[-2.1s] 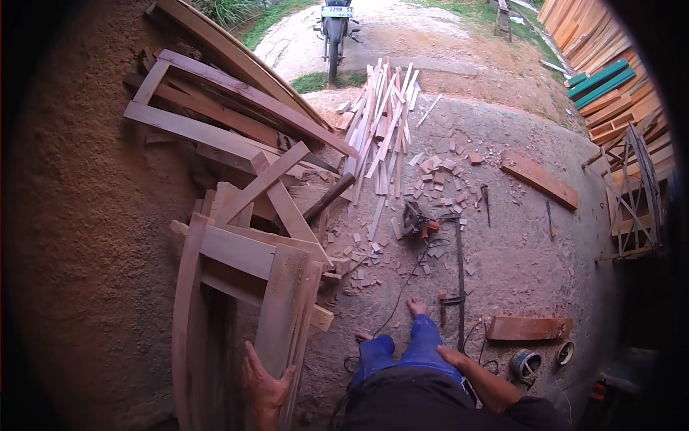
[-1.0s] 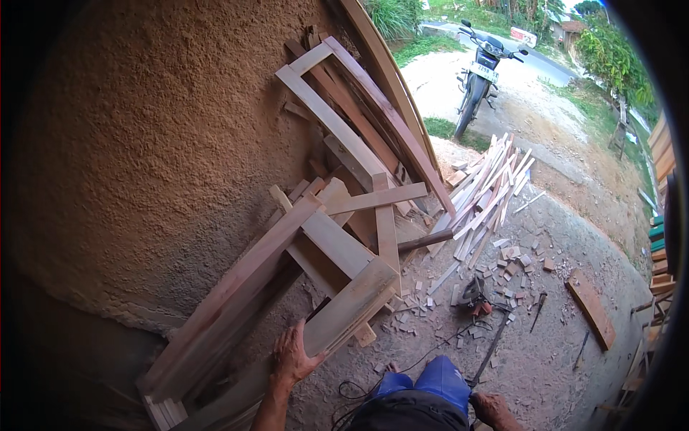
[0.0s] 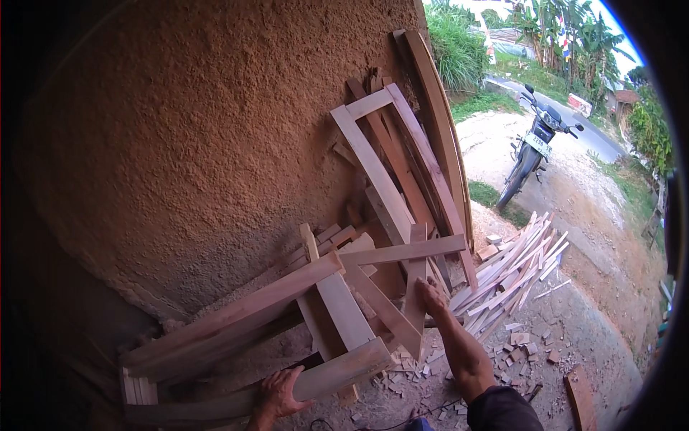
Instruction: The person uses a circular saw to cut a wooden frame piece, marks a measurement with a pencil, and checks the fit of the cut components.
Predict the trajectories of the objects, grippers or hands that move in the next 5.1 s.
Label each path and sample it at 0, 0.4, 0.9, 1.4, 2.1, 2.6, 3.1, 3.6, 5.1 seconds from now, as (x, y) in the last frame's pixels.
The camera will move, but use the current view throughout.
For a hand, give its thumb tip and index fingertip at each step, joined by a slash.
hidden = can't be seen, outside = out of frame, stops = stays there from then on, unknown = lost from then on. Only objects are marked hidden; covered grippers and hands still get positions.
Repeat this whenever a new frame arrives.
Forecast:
wooden triangle square: (398, 253) (482, 232) (372, 365) (364, 362) (371, 347) (371, 347) (371, 348) (367, 346) (339, 351)
green pencil: (406, 386) (385, 412) outside hidden hidden hidden (467, 365) (441, 368) (450, 326)
left hand: (317, 401)/(304, 366) (324, 396)/(308, 361) (315, 388)/(295, 361) (337, 415)/(342, 373) (354, 407)/(361, 370) (350, 407)/(362, 372) (346, 409)/(357, 374) (343, 410)/(356, 375) (325, 419)/(330, 388)
right hand: (424, 277)/(423, 282) (484, 302)/(484, 299) (353, 407)/(365, 414) (347, 401)/(348, 414) (370, 400)/(368, 396) outside (471, 363)/(472, 347) (438, 366)/(430, 355) (437, 322)/(440, 314)

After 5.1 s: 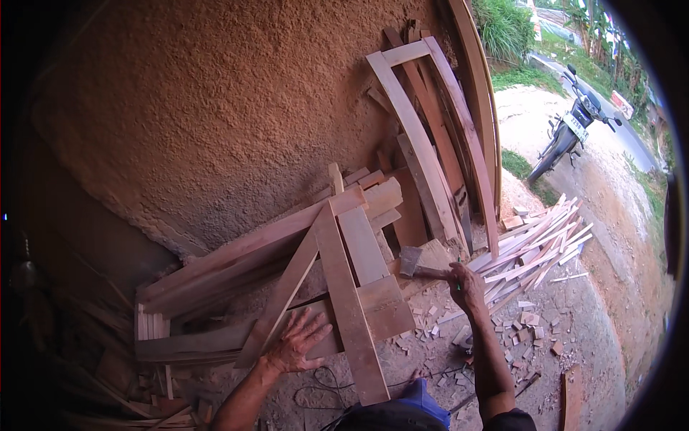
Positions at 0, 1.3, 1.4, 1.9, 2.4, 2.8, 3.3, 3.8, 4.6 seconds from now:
wooden triangle square: (342, 289) (337, 299) (337, 299) (334, 299) (332, 299) (333, 299) (332, 299) stops
green pencil: (458, 282) (450, 286) (437, 298) (434, 296) (436, 310) (437, 323) (403, 330) (400, 328) (395, 325)
hatchet with wooden handle: (431, 272) (426, 268) (415, 277) (419, 271) (430, 270) (437, 277) stops
left hand: (321, 363)/(330, 329) (317, 366)/(323, 322) (317, 366)/(323, 322) (316, 365)/(322, 323) (318, 367)/(324, 329) (320, 364)/(323, 326) (315, 361)/(322, 322) stops
right hand: (445, 275)/(449, 267) (425, 304)/(432, 293) (421, 307)/(429, 295) (421, 300)/(428, 289) (439, 287)/(442, 278) (417, 304)/(415, 304) (389, 322)/(393, 310) (388, 321)/(390, 309) (384, 319)/(386, 308)

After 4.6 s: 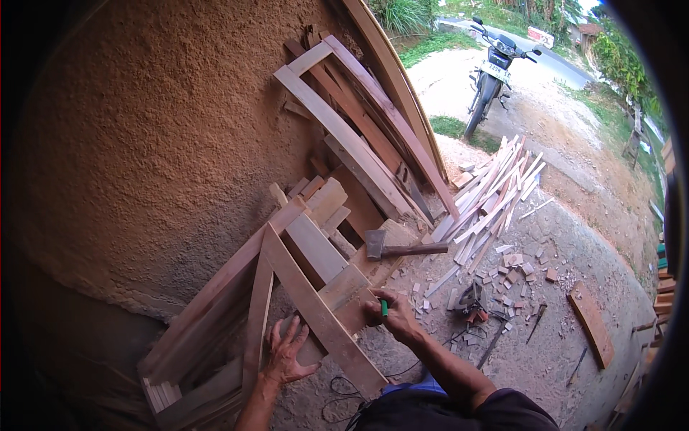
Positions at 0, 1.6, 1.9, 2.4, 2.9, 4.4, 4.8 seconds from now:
wooden triangle square: (310, 306) hidden (265, 306) (309, 303) (323, 297) (317, 294) (316, 292)
green pencil: (383, 308) (432, 346) (432, 346) (432, 346) hidden hidden hidden
circular saw: (470, 304) (468, 314) (481, 306) (488, 334) (475, 334) (422, 314) (417, 306)
left hand: (317, 367)/(308, 327) (306, 353)/(292, 292) (300, 382)/(277, 320) (321, 371)/(303, 316) (333, 363)/(312, 310) stops
right hand: (368, 304)/(367, 294) (457, 326)/(459, 323) (469, 321)/(469, 317) (489, 337)/(489, 326) (455, 382)/(473, 354) (376, 359)/(382, 348) (375, 353)/(381, 344)

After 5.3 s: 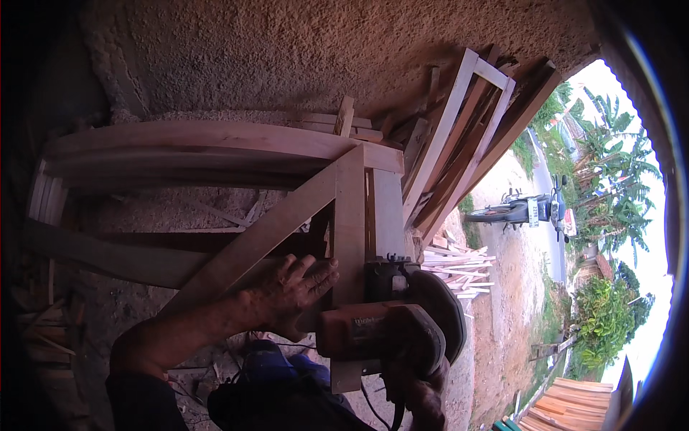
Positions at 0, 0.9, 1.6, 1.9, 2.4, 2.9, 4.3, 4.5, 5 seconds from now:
circular saw: (396, 320) (401, 295) (406, 253) (405, 217) (403, 192) (404, 174) (393, 145) (393, 142) (387, 125)
right hand: (397, 363)/(398, 356) (391, 343)/(393, 333) (400, 279)/(398, 275) (399, 239)/(396, 227) (399, 214)/(396, 194) (396, 185)/(393, 168) (394, 139)/(390, 133) (392, 132)/(388, 128) (388, 114)/(386, 113)

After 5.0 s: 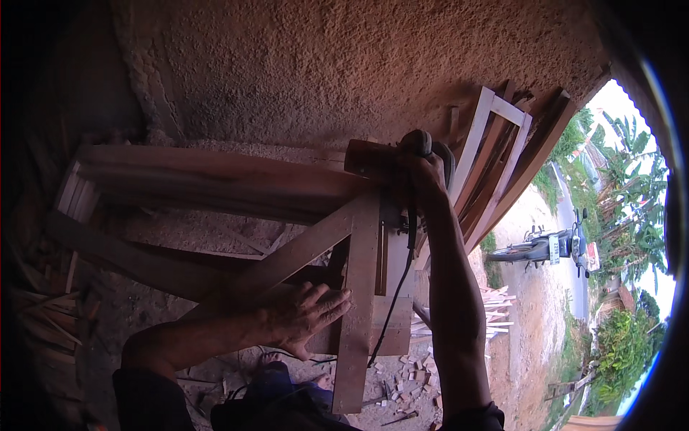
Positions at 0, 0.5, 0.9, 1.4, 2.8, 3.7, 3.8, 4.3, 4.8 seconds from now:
wooden triangle square: (360, 291) (359, 289) (358, 288) (337, 284) hidden (323, 252) (312, 272) (348, 292) (467, 321)
circular saw: (401, 168) (462, 196) (517, 372) (458, 426) (391, 366) (377, 370) stops
left hand: (306, 356)/(341, 304) (308, 352)/(343, 299) (307, 348)/(343, 298) (285, 337)/(327, 287) (296, 319)/(291, 272) (278, 341)/(305, 279) (272, 343)/(300, 283) (297, 343)/(312, 306) (204, 319)/(187, 287)
right hand: (403, 157)/(401, 156) (460, 210)/(463, 200) (493, 405)/(500, 392) outside/(442, 424) (355, 367)/(356, 364) (319, 375)/(320, 366) (331, 378)/(324, 369) (343, 372)/(338, 352) (409, 390)/(409, 374)

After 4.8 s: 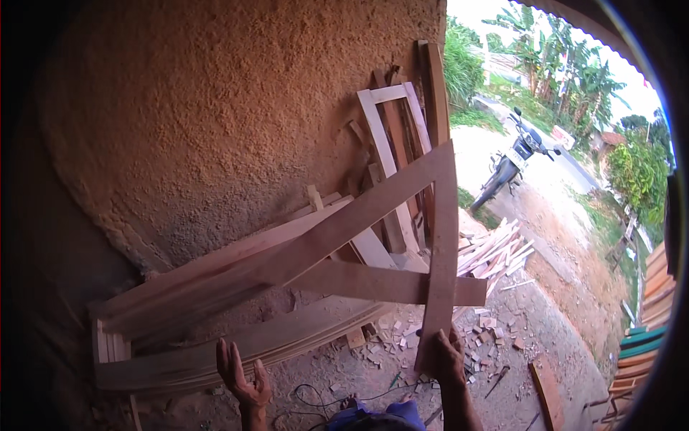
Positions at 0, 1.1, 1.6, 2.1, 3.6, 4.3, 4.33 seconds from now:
wooden triangle square: (444, 253) (412, 243) (411, 254) (415, 251) (380, 238) hidden hidden
left hand: (257, 363)/(234, 344) (278, 352)/(263, 334) (278, 348)/(265, 332) (277, 353)/(264, 336) (271, 356)/(258, 339) (206, 379)/(203, 376) (205, 378)/(203, 375)
right hand: (441, 331)/(434, 322) (391, 271)/(390, 268) (391, 267)/(389, 268) (399, 265)/(396, 264) (378, 291)/(384, 291) (389, 260)/(384, 242) (388, 258)/(384, 240)

